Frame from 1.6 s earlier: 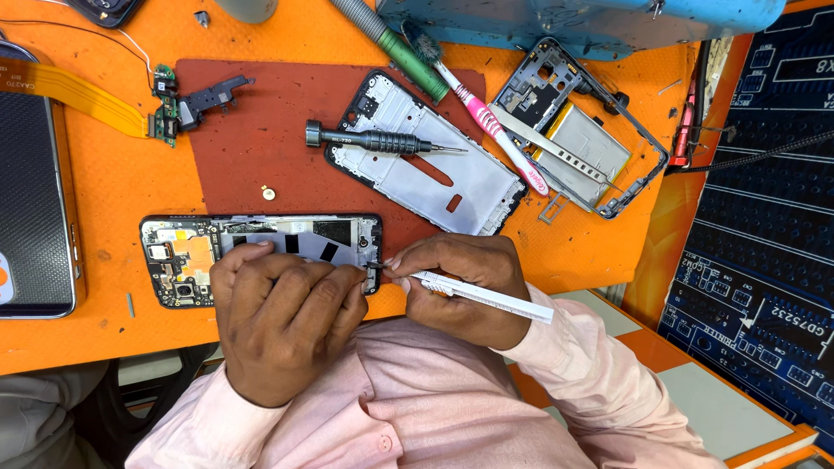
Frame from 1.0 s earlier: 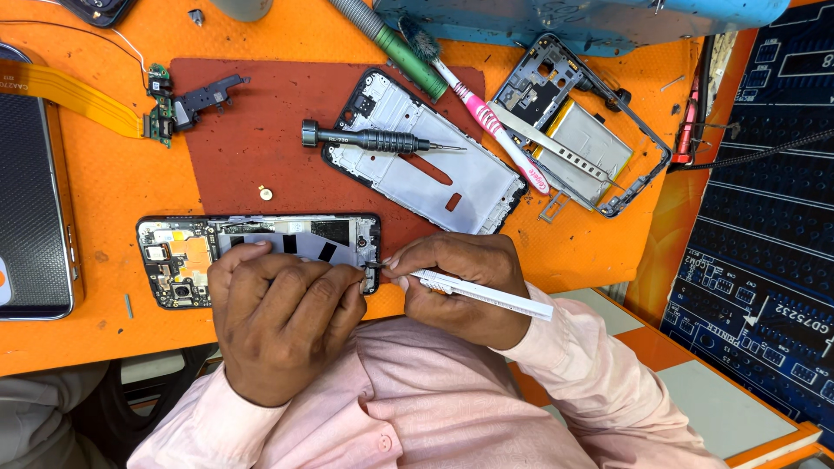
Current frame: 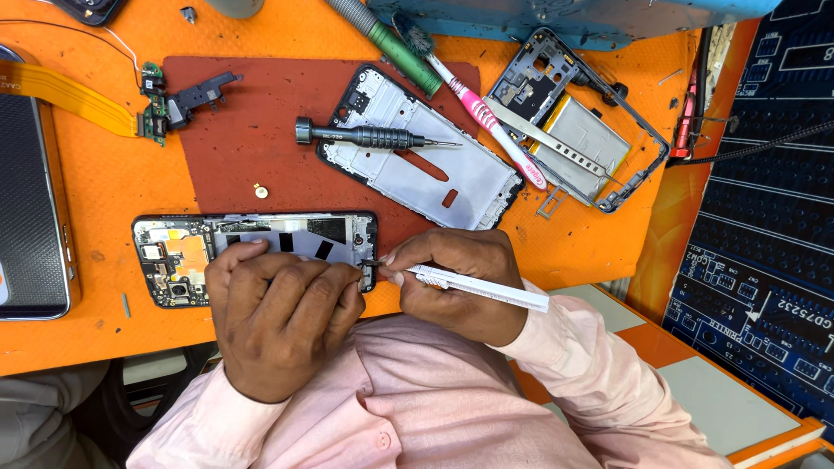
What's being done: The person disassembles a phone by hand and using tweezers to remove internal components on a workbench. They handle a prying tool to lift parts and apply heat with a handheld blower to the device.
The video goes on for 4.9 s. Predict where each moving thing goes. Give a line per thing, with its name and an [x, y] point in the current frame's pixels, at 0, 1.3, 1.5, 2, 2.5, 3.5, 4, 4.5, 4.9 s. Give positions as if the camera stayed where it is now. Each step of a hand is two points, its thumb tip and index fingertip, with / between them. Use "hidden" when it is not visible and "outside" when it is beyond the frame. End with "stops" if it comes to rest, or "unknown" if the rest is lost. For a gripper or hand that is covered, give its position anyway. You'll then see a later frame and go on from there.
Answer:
opened phone with exposed circuit board: [254, 259] [263, 245] [271, 242] [269, 251] [264, 236] [248, 232] [254, 229] [248, 222] [257, 221]
white utility knife: [465, 285] [511, 296] [562, 285] [549, 137] [551, 88] [535, 97] stops
metal tweezers: [541, 138] [541, 138] [541, 138] hidden hidden [632, 135] [436, 295] [449, 254] [440, 224]
left hand: [351, 277]/[346, 269] [364, 280]/[354, 254] [369, 299]/[339, 217] [340, 302]/[324, 209] [322, 304]/[334, 221] [308, 316]/[300, 285] [359, 304]/[341, 259] [351, 288]/[357, 268] [350, 290]/[351, 273]
right hand: [404, 273]/[400, 263] [467, 271]/[459, 239] [533, 258]/[513, 219] [577, 112]/[560, 103] [530, 149]/[533, 126] [668, 151]/[662, 131] [456, 277]/[445, 260] [444, 243]/[416, 238] [414, 254]/[378, 247]

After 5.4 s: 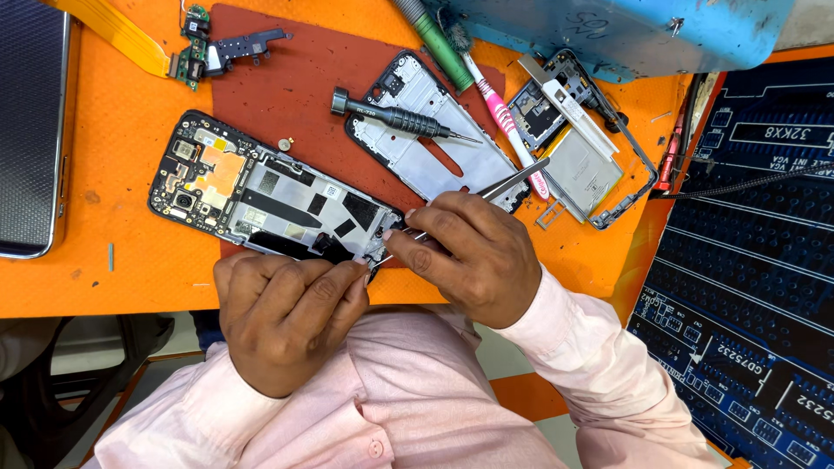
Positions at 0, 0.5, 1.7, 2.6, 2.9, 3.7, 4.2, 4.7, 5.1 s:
left hand: [360, 278]/[357, 264] [361, 277]/[357, 264] [361, 274]/[357, 263] [375, 288]/[355, 258] stops

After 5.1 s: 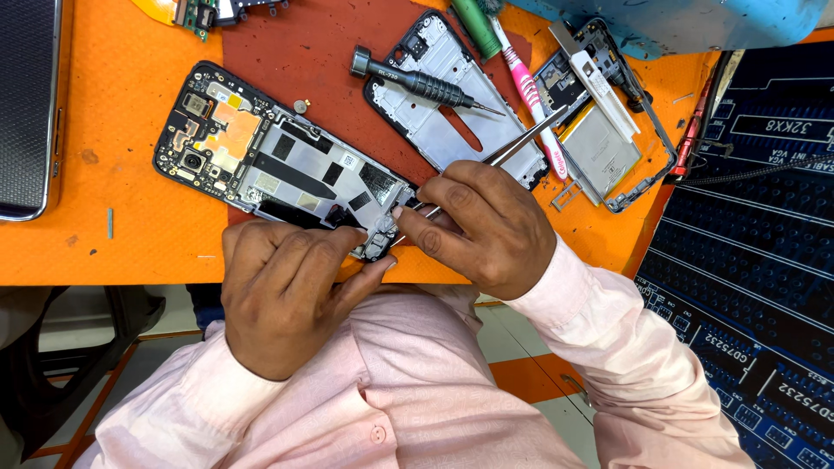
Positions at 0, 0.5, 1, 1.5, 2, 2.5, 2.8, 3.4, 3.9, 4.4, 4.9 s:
metal tweezers: [478, 175] [479, 175] [478, 175] [479, 176] [487, 186] [484, 189] [486, 190] [489, 197] stops

